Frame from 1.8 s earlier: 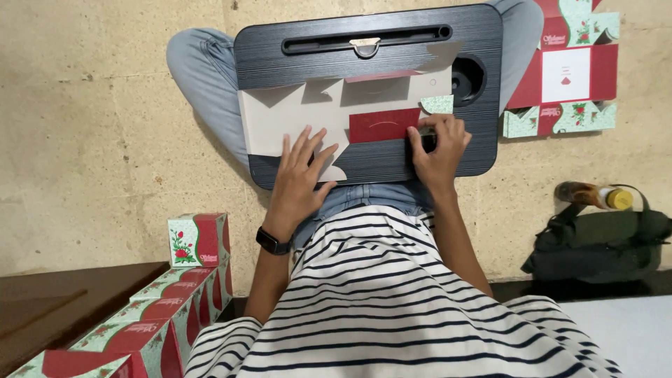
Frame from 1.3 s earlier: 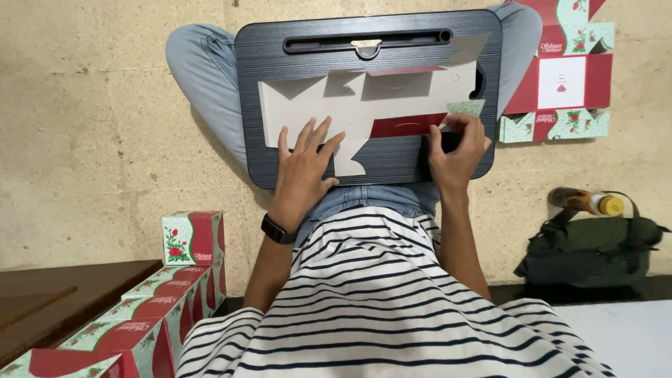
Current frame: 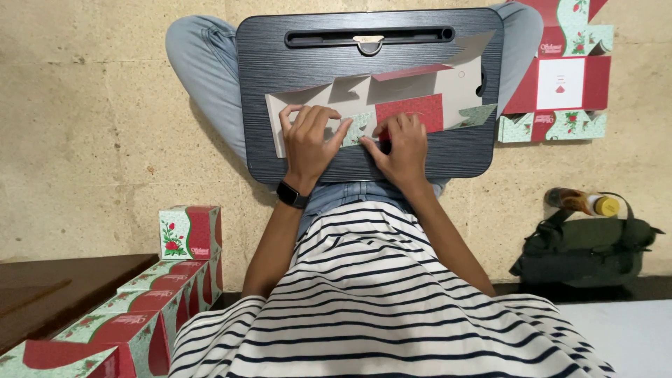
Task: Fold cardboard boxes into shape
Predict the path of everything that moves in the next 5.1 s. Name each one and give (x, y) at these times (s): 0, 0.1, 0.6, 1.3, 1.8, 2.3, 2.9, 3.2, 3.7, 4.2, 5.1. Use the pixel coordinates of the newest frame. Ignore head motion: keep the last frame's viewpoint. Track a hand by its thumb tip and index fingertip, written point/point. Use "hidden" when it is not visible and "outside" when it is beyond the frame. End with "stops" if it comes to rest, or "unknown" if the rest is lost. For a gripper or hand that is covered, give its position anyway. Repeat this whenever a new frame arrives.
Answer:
left hand: (350, 119)/(339, 119) (350, 125)/(340, 132) (350, 142)/(344, 135) (348, 143)/(342, 136) (348, 143)/(342, 135) (309, 163)/(310, 148) (307, 132)/(254, 112) (304, 138)/(262, 119) (291, 141)/(278, 117) (292, 139)/(271, 95) (328, 162)/(328, 157)
right hand: (362, 139)/(379, 135) (362, 138)/(380, 135) (357, 141)/(360, 130) (366, 139)/(369, 124) (377, 135)/(372, 124) (443, 141)/(444, 141) (327, 144)/(334, 128) (328, 141)/(335, 130) (331, 140)/(335, 135) (332, 141)/(335, 135) (478, 121)/(493, 99)

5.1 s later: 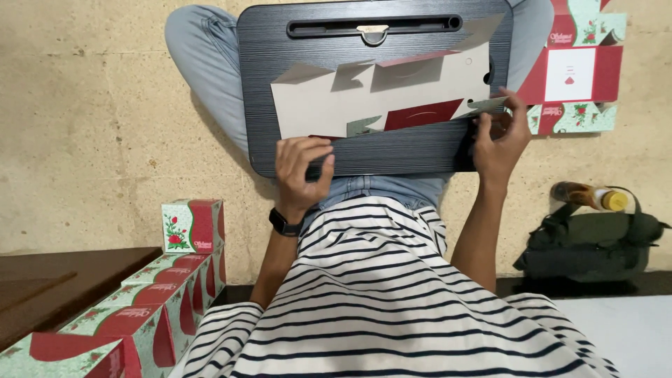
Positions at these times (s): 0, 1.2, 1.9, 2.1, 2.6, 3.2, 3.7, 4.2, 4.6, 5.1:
red and green floral cardboard box: (384, 92) (358, 103) (333, 134) (329, 135) (329, 110) (327, 109) (330, 113) stops
left hand: (332, 156)/(331, 151) (410, 343)/(447, 266) (353, 144)/(355, 143) (353, 142)/(355, 139) (358, 113)/(359, 115) (362, 119)/(364, 122) (362, 122)/(364, 124) (367, 134)/(367, 138) (367, 137)/(367, 139) (377, 149)/(385, 144)
right hand: (486, 113)/(502, 89) (432, 129)/(442, 127) (400, 144)/(403, 145) (401, 135)/(404, 135) (404, 109)/(406, 104) (392, 115)/(394, 112) (384, 121)/(388, 118) (376, 139)/(379, 134) (387, 140)/(405, 111) (399, 144)/(420, 97)

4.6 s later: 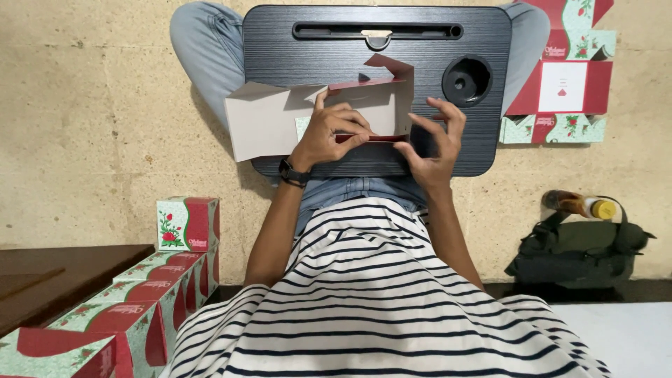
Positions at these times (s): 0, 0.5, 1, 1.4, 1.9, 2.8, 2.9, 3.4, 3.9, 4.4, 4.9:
red and green floral cardboard box: (334, 113) (336, 118) (342, 139) (342, 146) (330, 143) (329, 132) (328, 132) (331, 133) (330, 133) (339, 117) (340, 115)
left hand: (372, 138)/(371, 140) (381, 150)/(389, 145) (375, 137)/(366, 135) (371, 125)/(363, 154) (349, 139)/(342, 123) (354, 137)/(352, 129) (356, 136)/(352, 127) (365, 137)/(362, 129) (360, 117)/(354, 110) (344, 151)/(344, 130) (315, 159)/(308, 129)
right hand: (391, 141)/(410, 113) (403, 145)/(424, 101) (417, 107)/(412, 90) (421, 123)/(413, 126) (407, 142)/(399, 151) (389, 149)/(386, 155) (393, 147)/(389, 151) (396, 148)/(384, 140) (401, 129)/(402, 117) (411, 85)/(413, 79) (395, 162)/(399, 157)

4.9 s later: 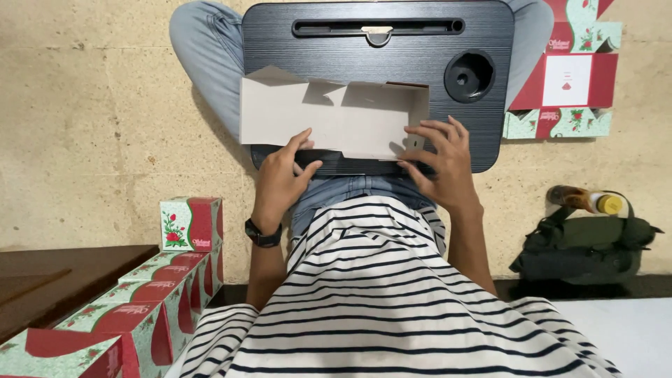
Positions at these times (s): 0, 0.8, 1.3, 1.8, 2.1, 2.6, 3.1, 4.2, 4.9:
red and green floral cardboard box: (341, 117) (345, 147) (349, 144) (356, 146) (361, 149) (367, 149) (376, 154) (375, 151) (375, 149)
left hand: (316, 161)/(309, 131) (340, 150)/(323, 123) (363, 160)/(352, 132) (356, 151)/(357, 139) (360, 152)/(366, 143) (362, 154)/(369, 149) (375, 164)/(381, 159) (378, 198)/(387, 141) (382, 195)/(398, 153)
right hand: (397, 162)/(401, 158) (413, 151)/(415, 155) (410, 159)/(413, 164) (409, 160)/(410, 164) (406, 161)/(410, 165) (406, 168)/(410, 171) (404, 164)/(408, 167) (396, 159)/(403, 159) (393, 158)/(401, 158)

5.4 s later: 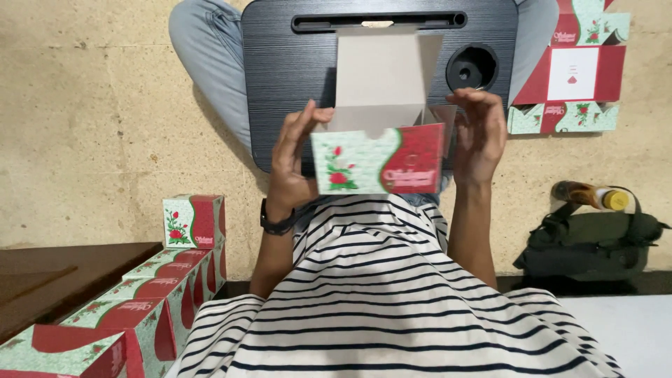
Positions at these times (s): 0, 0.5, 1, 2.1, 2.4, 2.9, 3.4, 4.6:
red and green floral cardboard box: (382, 124) (375, 119) (383, 121) (384, 132) (386, 132) (389, 133) (380, 135) (373, 150)
left hand: (349, 175)/(315, 107) (338, 163)/(329, 120) (351, 149)/(332, 95) (363, 155)/(369, 151) (367, 159)/(379, 140) (365, 165)/(368, 132) (366, 159)/(370, 129) (367, 165)/(361, 140)
right hand: (501, 112)/(472, 96) (449, 141)/(465, 106) (413, 140)/(413, 136) (403, 138)/(406, 133) (404, 136)/(409, 132) (410, 133)/(415, 130) (397, 136)/(397, 127) (386, 152)/(380, 148)

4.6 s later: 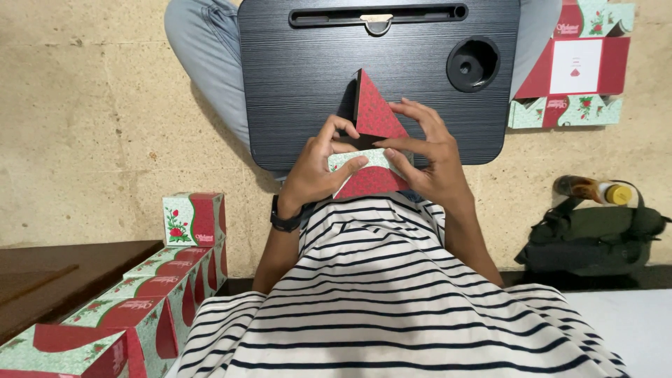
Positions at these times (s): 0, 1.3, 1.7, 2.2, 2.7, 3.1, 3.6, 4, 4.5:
red and green floral cardboard box: (372, 147) (377, 136) (376, 134) (373, 134) (374, 133) (369, 137) (375, 113) (375, 99) (383, 97)
left hand: (365, 162)/(359, 137) (377, 188)/(369, 129) (365, 187)/(366, 133) (363, 187)/(363, 134) (365, 186)/(368, 136) (370, 150)/(366, 149) (344, 137)/(341, 109) (321, 110)/(309, 79) (360, 137)/(338, 107)
right hand: (385, 149)/(378, 144) (372, 181)/(371, 135) (368, 191)/(379, 127) (378, 184)/(385, 130) (382, 181)/(386, 132) (382, 179)/(380, 135) (397, 160)/(395, 130) (410, 121)/(415, 106) (423, 92)/(422, 90)

